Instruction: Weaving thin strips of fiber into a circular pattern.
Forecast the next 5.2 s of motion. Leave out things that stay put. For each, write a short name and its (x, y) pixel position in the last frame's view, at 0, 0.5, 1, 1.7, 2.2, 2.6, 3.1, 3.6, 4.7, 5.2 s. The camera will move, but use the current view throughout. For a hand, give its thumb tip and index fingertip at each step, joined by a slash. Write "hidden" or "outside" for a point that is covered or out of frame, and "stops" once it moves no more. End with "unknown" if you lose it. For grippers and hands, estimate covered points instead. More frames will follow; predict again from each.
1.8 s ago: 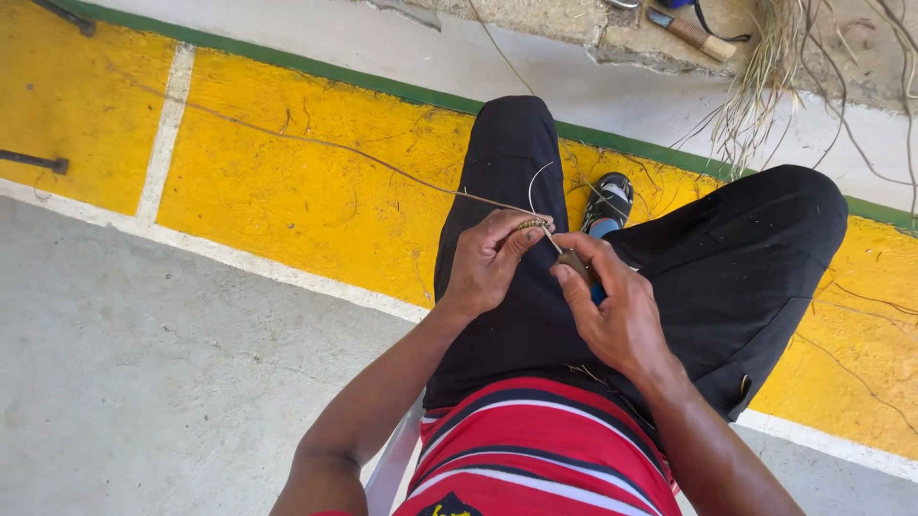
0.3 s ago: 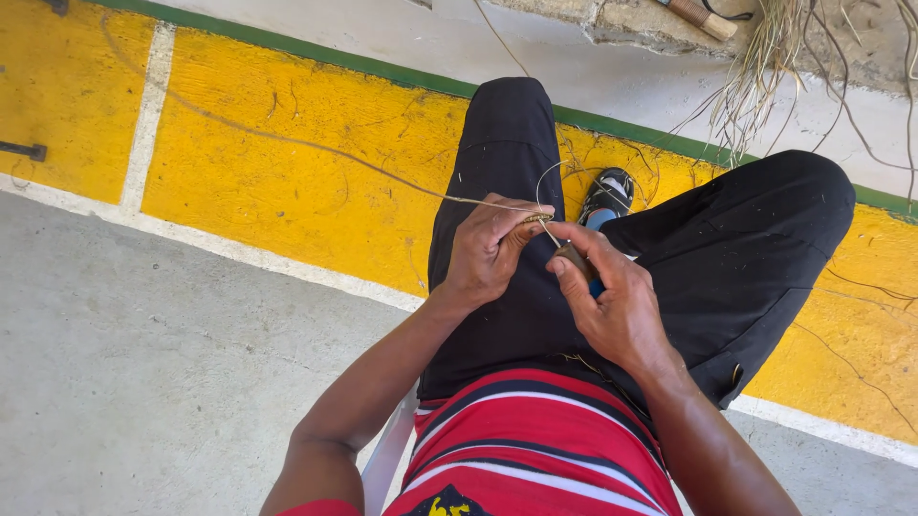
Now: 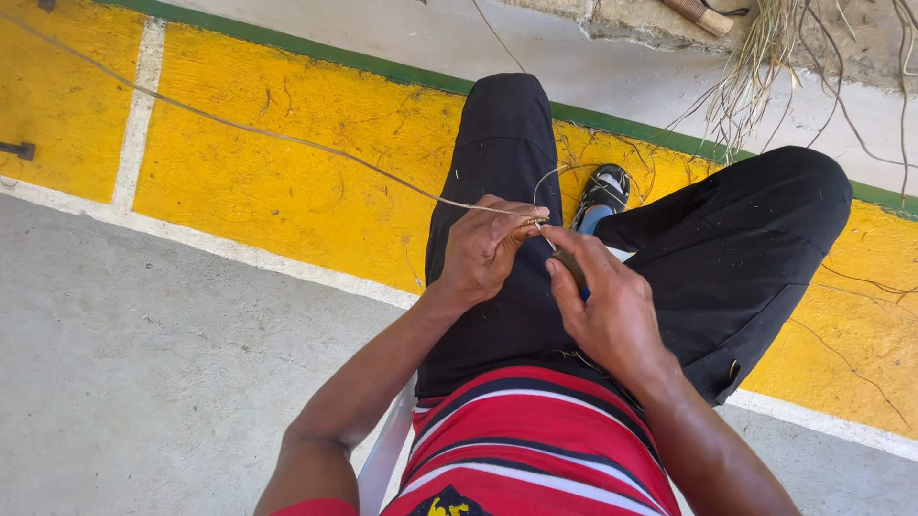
small woven fiber disc with trailing strand: (534, 221) (524, 209) (528, 214) (527, 212) (512, 198) (495, 196) (488, 209) stops
awl with blue-ended handle: (567, 264) (558, 247) (556, 251) (558, 248) (559, 250) (547, 207) (533, 220) (522, 192) (533, 222) (529, 227)
left hand: (532, 230)/(545, 208) (532, 220)/(534, 200) (521, 224)/(531, 204) (529, 224)/(531, 201) (517, 208)/(513, 189) (497, 203)/(489, 192) (480, 205)/(480, 196) (484, 220)/(488, 212) (487, 214)/(494, 203) (485, 210)/(495, 198)
right hand: (556, 266)/(554, 230) (554, 248)/(541, 213) (543, 254)/(539, 219) (541, 256)/(534, 218) (550, 259)/(540, 219) (510, 209)/(514, 197) (504, 219)/(506, 209) (498, 195)/(495, 186) (500, 229)/(499, 214) (515, 229)/(509, 216)

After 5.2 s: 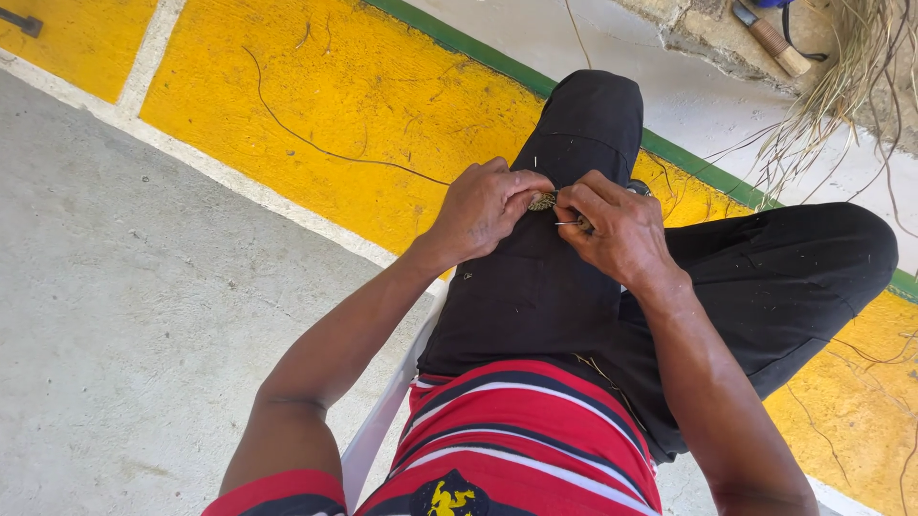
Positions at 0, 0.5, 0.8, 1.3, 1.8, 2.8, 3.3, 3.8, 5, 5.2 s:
small woven fiber disc with trailing strand: (541, 201) (540, 202) (541, 202) (540, 202) (542, 203) (539, 208) (543, 206) (583, 238) (581, 218) (581, 226)
awl with blue-ended handle: (581, 224) (573, 228) (576, 225) (575, 221) (577, 220) (572, 228) (588, 241) (738, 128) (724, 204) (670, 214)
wooden-handled knife: (773, 39) (773, 39) (773, 39) (773, 39) (773, 39) (773, 39) (773, 39) (773, 39) (704, 231) (648, 224)
left hand: (537, 198)/(549, 187) (538, 196)/(548, 188) (541, 197)/(550, 188) (540, 196)/(550, 185) (541, 196)/(554, 173) (540, 209)/(563, 173) (531, 207)/(548, 172) (597, 216)/(589, 216) (603, 183)/(584, 199) (602, 198)/(589, 204)
right hand: (563, 223)/(564, 208) (559, 227)/(563, 211) (560, 226)/(565, 211) (558, 222)/(559, 207) (558, 216)/(563, 204) (553, 212)/(558, 204) (556, 228)/(561, 216) (705, 103)/(701, 106) (678, 206)/(656, 157) (635, 210)/(614, 170)

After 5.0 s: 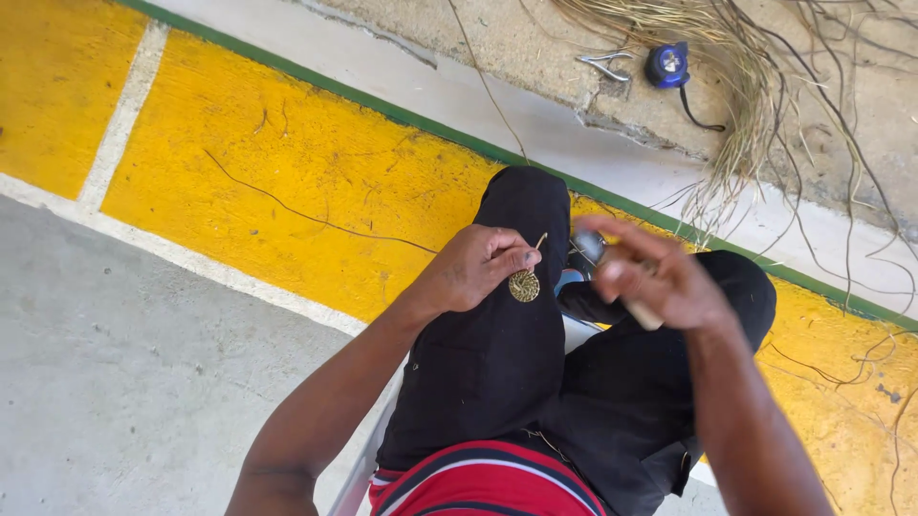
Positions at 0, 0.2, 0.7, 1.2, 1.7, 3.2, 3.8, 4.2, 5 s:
small woven fiber disc with trailing strand: (524, 287) (524, 296) (525, 309) (518, 293) (532, 247) (487, 275) (488, 269) stops
awl with blue-ended handle: (648, 268) (604, 278) (607, 298) (667, 143) (657, 174) (533, 270) (527, 274) (526, 286) (552, 319)
wooden-handled knife: (631, 297) (581, 292) (584, 315) (652, 130) (680, 105) stops
left hand: (538, 255)/(526, 267) (538, 271)/(530, 273) (541, 285)/(537, 288) (521, 271)/(523, 268) (516, 240)/(518, 229) (487, 299)/(487, 258) (480, 266)/(484, 260) stops
right hand: (608, 272)/(586, 226) (572, 276)/(551, 238) (571, 300)/(549, 260) (644, 142)/(662, 127) (610, 165)/(608, 153) (491, 276)/(492, 268) (492, 275)/(504, 259) (496, 278)/(507, 261) (529, 320)/(543, 282)

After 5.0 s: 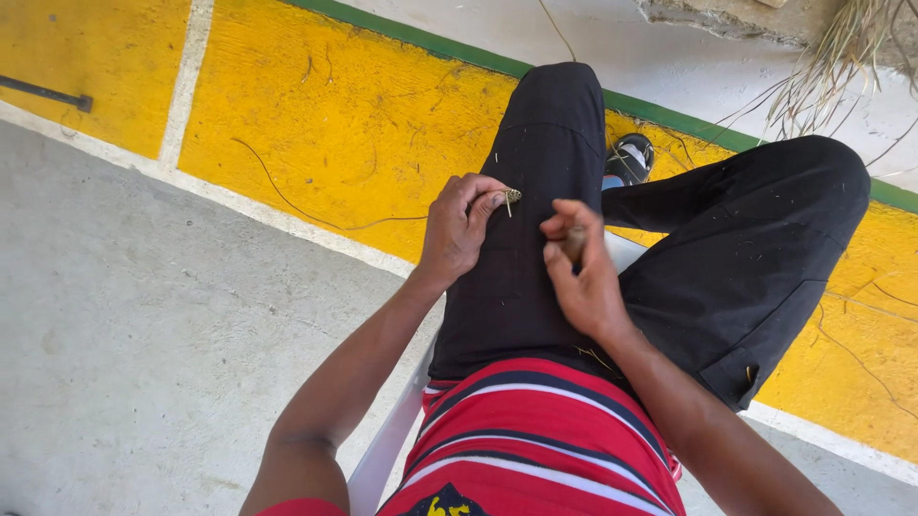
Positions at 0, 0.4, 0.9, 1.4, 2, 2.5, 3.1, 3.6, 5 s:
small woven fiber disc with trailing strand: (511, 195) (507, 196) (509, 200) (522, 191) (577, 173) (582, 165) (582, 166) (588, 158) (578, 199)
awl with blue-ended handle: (572, 244) (536, 224) (534, 230) (545, 223) outside outside outside outside outside
long loose fiber strip: hidden hidden hidden hidden hidden hidden outside hidden (747, 103)
left hand: (503, 194)/(499, 192) (498, 197)/(493, 189) (501, 206)/(494, 198) (515, 196)/(510, 192) (567, 180)/(565, 171) (575, 172)/(569, 161) (575, 173)/(569, 162) (573, 165)/(589, 135) (587, 175)/(578, 188)
right hand: (548, 246)/(561, 205) (530, 229)/(529, 202) (525, 233)/(526, 208) (534, 229)/(533, 198) outside outside outside outside outside

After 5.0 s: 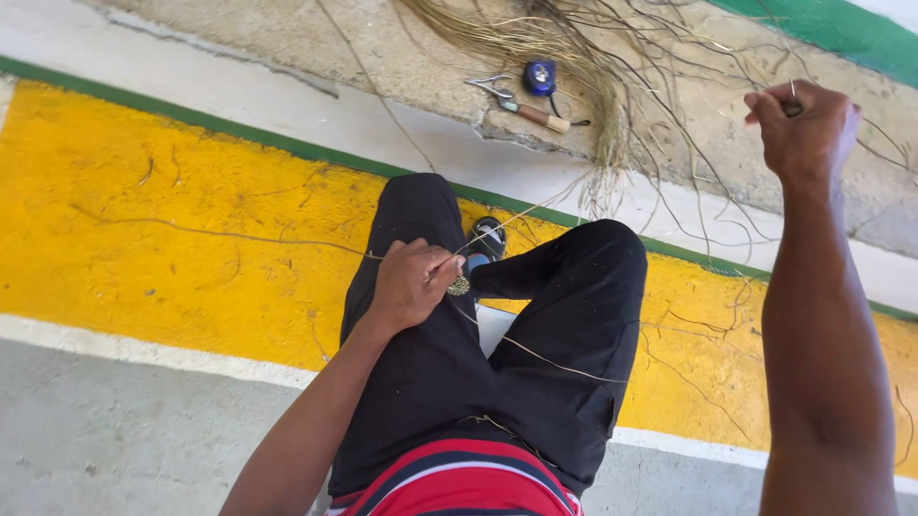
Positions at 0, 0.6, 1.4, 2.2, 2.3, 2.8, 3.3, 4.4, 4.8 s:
small woven fiber disc with trailing strand: (458, 285) (459, 280) (466, 297) (457, 283) (457, 286) (466, 310) (464, 326) stops
awl with blue-ended handle: (792, 106) (747, 187) (563, 275) hidden hidden hidden (531, 247) (537, 244) (541, 242)
wooden-handled knife: (535, 115) (535, 115) (535, 115) (511, 123) (525, 135) (539, 264) (517, 270) (523, 266) (528, 264)
long loose fiber strip: (552, 201) (537, 221) (506, 261) (411, 251) (410, 254) (460, 298) (493, 315) stops
left hand: (462, 264)/(455, 275) (459, 262)/(455, 265) (477, 254)/(485, 239) (401, 210)/(417, 215) (402, 211)/(417, 212) (463, 242)/(470, 251) (471, 261)/(467, 260) stops
right hand: (755, 101)/(757, 109) (758, 139)/(749, 123) (522, 266)/(512, 276) (513, 133)/(518, 118) (523, 147)/(534, 135) (518, 242)/(506, 237) (494, 247)/(494, 231) (500, 248)/(503, 229) (502, 246)/(508, 228)

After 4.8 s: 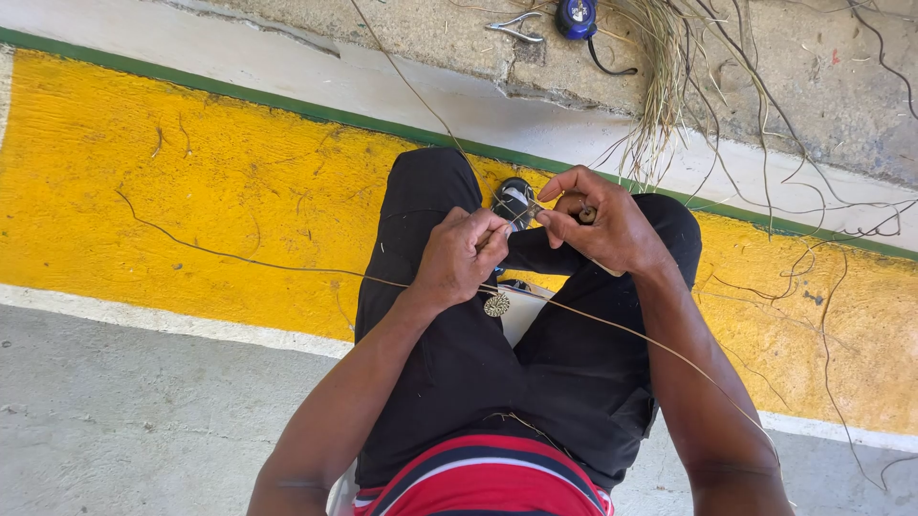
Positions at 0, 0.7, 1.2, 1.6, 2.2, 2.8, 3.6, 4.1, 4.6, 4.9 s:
awl with blue-ended handle: (587, 215) (566, 223) (570, 237) (570, 237) (589, 219) (587, 216) (646, 210) (565, 225) (560, 253) (572, 244)
wooden-handled knife: (571, 241) (555, 255) (566, 253) (562, 258) (567, 245) (563, 242) (665, 217) (548, 258) (558, 263) (586, 248)
long loose fiber strip: (531, 295) (530, 319) (534, 316) (534, 317) (532, 320) (535, 318) (538, 299) (534, 318) (534, 320) (540, 316)
left hand: (506, 235)/(501, 233) (498, 223)/(500, 233) (505, 230)/(510, 238) (507, 230)/(512, 239) (504, 218)/(512, 231) (493, 218)/(498, 234) (458, 212)/(468, 224) (505, 215)/(503, 223) (511, 225)/(512, 236) (505, 225)/(512, 241)
right hand: (542, 219)/(549, 197) (526, 219)/(514, 205) (541, 206)/(538, 203) (540, 211)/(535, 217) (547, 218)/(537, 190) (543, 215)/(537, 195) (634, 182)/(615, 165) (525, 217)/(517, 198) (535, 205)/(534, 211) (555, 188)/(549, 203)

